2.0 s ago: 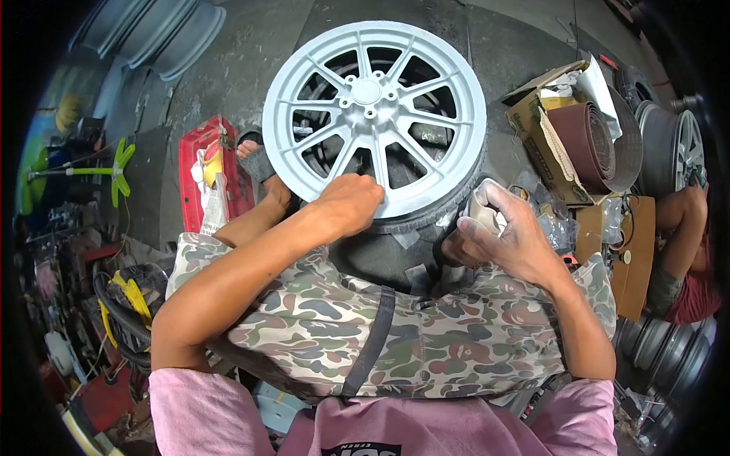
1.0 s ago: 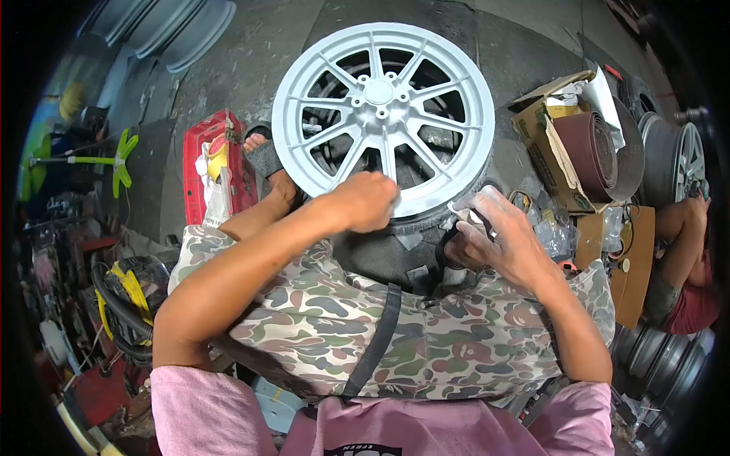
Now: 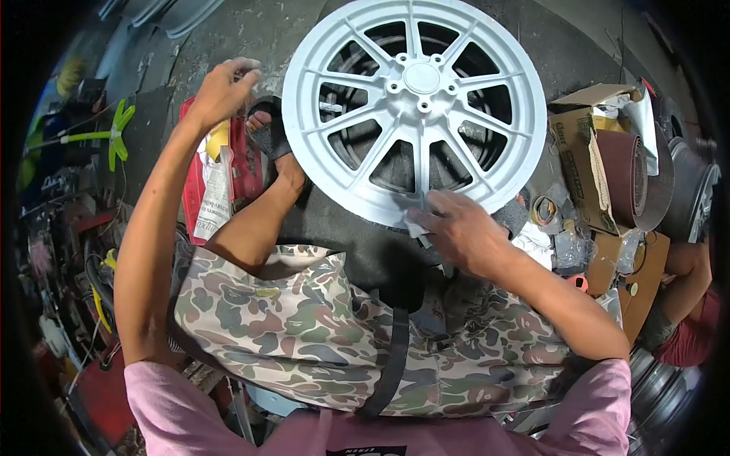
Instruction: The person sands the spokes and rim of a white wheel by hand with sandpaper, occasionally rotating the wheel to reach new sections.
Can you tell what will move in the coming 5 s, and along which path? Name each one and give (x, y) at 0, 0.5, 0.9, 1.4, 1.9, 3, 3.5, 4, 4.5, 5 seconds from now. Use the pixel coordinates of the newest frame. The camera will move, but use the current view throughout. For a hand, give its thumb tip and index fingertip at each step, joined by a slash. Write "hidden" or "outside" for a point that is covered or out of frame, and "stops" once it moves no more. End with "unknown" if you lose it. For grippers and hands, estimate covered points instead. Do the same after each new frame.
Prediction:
folded sandpaper pad: (415, 219) (391, 218) (372, 220) (369, 223) (338, 211) (390, 205) (379, 188) (349, 189) (355, 178) (370, 212)
left hand: (259, 71)/(258, 64) (310, 49)/(291, 66) (309, 52)/(280, 72) stops
right hand: (430, 235)/(415, 213) (413, 232)/(410, 225) (390, 231)/(386, 225) (387, 233)/(378, 220) (361, 226)/(353, 211) (397, 230)/(396, 228) (373, 204)/(376, 203) (355, 214)/(349, 196) (360, 195)/(347, 190) (374, 227)/(374, 214)

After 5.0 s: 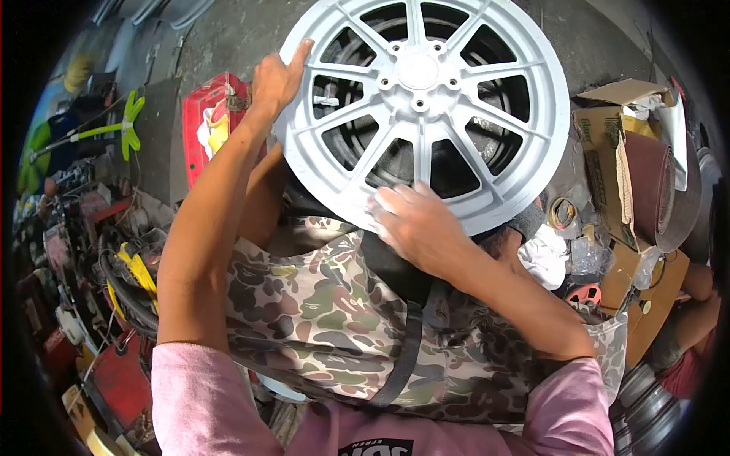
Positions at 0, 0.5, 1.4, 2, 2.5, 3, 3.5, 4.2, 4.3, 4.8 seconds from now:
folded sandpaper pad: (378, 212) (357, 199) (378, 173) (425, 161) (434, 217) (455, 209) (449, 209) (456, 160) (454, 175) (448, 148)
left hand: (312, 43)/(283, 63) (311, 43)/(283, 63) (314, 43)/(286, 62) (319, 43)/(294, 61) (328, 39)/(315, 54) (337, 38)/(330, 55) (339, 36)/(333, 51) (339, 35)/(332, 52) (335, 38)/(328, 54) (333, 38)/(322, 54)
right hand: (381, 228)/(382, 214) (362, 218)/(367, 208) (373, 187)/(374, 188) (423, 166)/(429, 171) (429, 232)/(434, 215) (464, 226)/(450, 204) (459, 197)/(457, 178) (473, 176)/(447, 142) (474, 187)/(448, 153) (474, 162)/(440, 130)

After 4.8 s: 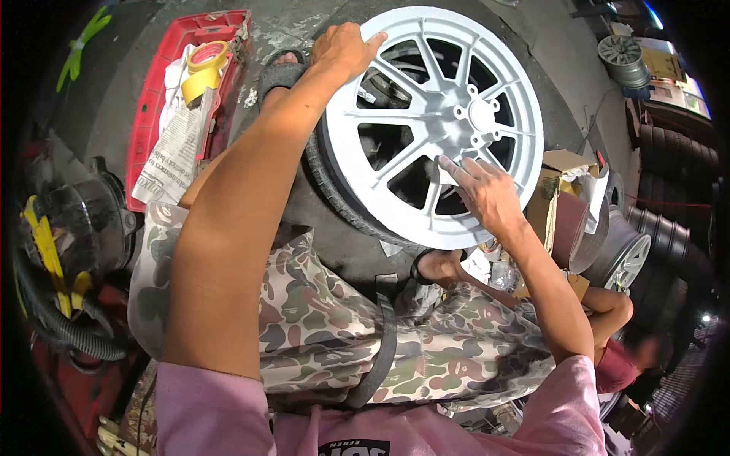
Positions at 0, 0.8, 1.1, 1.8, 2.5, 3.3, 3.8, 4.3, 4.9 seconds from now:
folded sandpaper pad: (448, 172) (433, 195) (450, 168) (447, 171) (426, 217) (422, 211) (393, 214) (396, 222) (418, 225)
left hand: (385, 37)/(355, 43) (379, 36)/(345, 40) (378, 37)/(344, 39) (379, 37)/(344, 39) (380, 37)/(346, 39) (378, 35)/(345, 37) (379, 37)/(347, 37) (368, 33)/(334, 31) (370, 33)/(328, 35)
right hand: (464, 188)/(449, 157) (454, 209)/(432, 177) (470, 183)/(454, 148) (465, 187)/(448, 152) (438, 227)/(425, 210) (427, 217)/(431, 218) (403, 226)/(394, 214) (404, 242)/(392, 210) (420, 237)/(409, 215)

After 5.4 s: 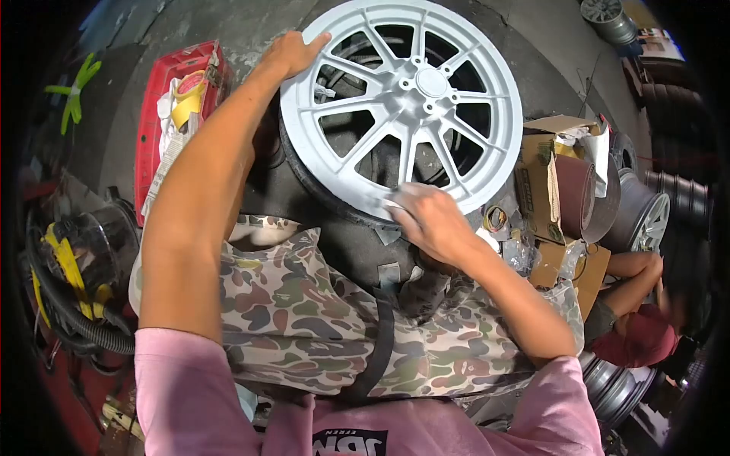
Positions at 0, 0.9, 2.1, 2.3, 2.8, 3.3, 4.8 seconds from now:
white spoked alloy wheel: (405, 107) (409, 112) (415, 110) (417, 111) (433, 113) (419, 110) (427, 122)
folded sandpaper pad: (389, 203) (445, 161) (447, 189) (428, 183) (566, 187) (522, 186) (541, 124)
left hand: (330, 36)/(297, 44) (359, 224)/(362, 201) (366, 221)/(370, 205) (362, 219)/(365, 203) (393, 130)/(376, 113) (298, 63)/(281, 68) (310, 69)/(286, 60)
right hand: (394, 209)/(390, 203) (453, 173)/(447, 153) (448, 195)/(453, 188) (428, 195)/(435, 190) (568, 185)/(573, 188) (522, 186)/(520, 186) (545, 121)/(540, 120)

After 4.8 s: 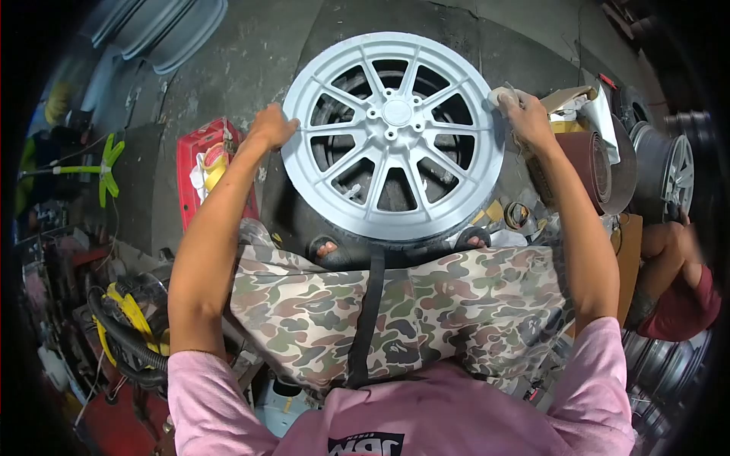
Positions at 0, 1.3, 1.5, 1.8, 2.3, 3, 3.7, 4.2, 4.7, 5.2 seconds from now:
white spoked alloy wheel: (394, 135) (386, 132) (381, 132) (384, 131) (374, 119) (372, 124) (364, 125) (352, 127) (346, 130) (355, 128)
folded sandpaper pad: (502, 99) (479, 157) (478, 155) (484, 157) (471, 154) (381, 193) (380, 188) (381, 195) (394, 191) (362, 202)
left hand: (296, 119)/(278, 116) (504, 342)/(503, 334) (505, 409)/(515, 391) (507, 420)/(526, 400) (405, 249)/(429, 226) (340, 208)/(345, 193) (327, 190)/(332, 186) (308, 162)/(316, 159) (298, 156)/(305, 155) (301, 149)/(307, 148)
right hand: (502, 96)/(502, 95) (484, 162)/(485, 149) (482, 162)/(485, 150) (487, 161)/(492, 146) (462, 167)/(459, 156) (390, 205)/(380, 199) (382, 203)/(379, 195) (388, 207)/(384, 203) (400, 206)/(390, 204) (375, 218)/(360, 205)

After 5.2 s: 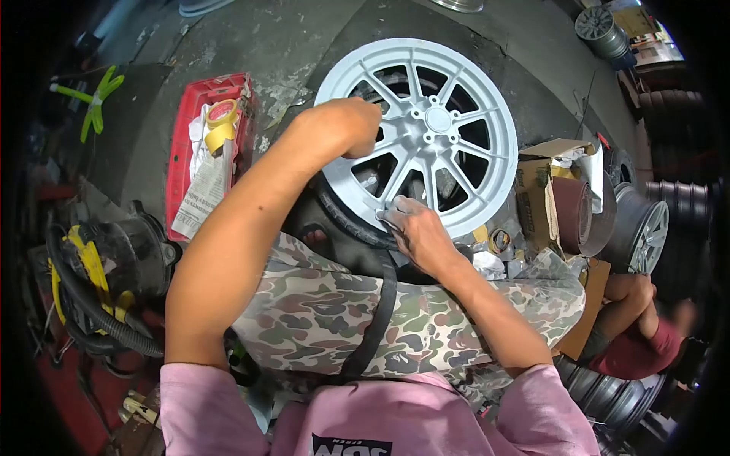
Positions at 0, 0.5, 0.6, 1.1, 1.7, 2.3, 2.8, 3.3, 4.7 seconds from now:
white spoked alloy wheel: (417, 137) (420, 138) (420, 139) (422, 142) (422, 144) (422, 142) (428, 139) (435, 142) (417, 141)
folded sandpaper pad: (391, 213) (420, 223) (430, 224) (395, 203) (406, 201) (426, 200) (485, 203) (488, 207) (441, 224)
left hand: (351, 140)/(353, 140) (354, 151)/(357, 148) (347, 147)/(351, 143) (352, 145)/(352, 145) (355, 149)/(354, 149) (356, 148)/(356, 146) (388, 175)/(381, 173) (436, 245)/(407, 223) (444, 142)/(423, 137)
right hand: (401, 233)/(390, 217) (429, 238)/(418, 227) (435, 238)/(428, 227) (401, 218)/(400, 216) (408, 214)/(409, 214) (426, 218)/(422, 210) (482, 203)/(479, 200) (489, 201)/(471, 194) (442, 241)/(442, 226)

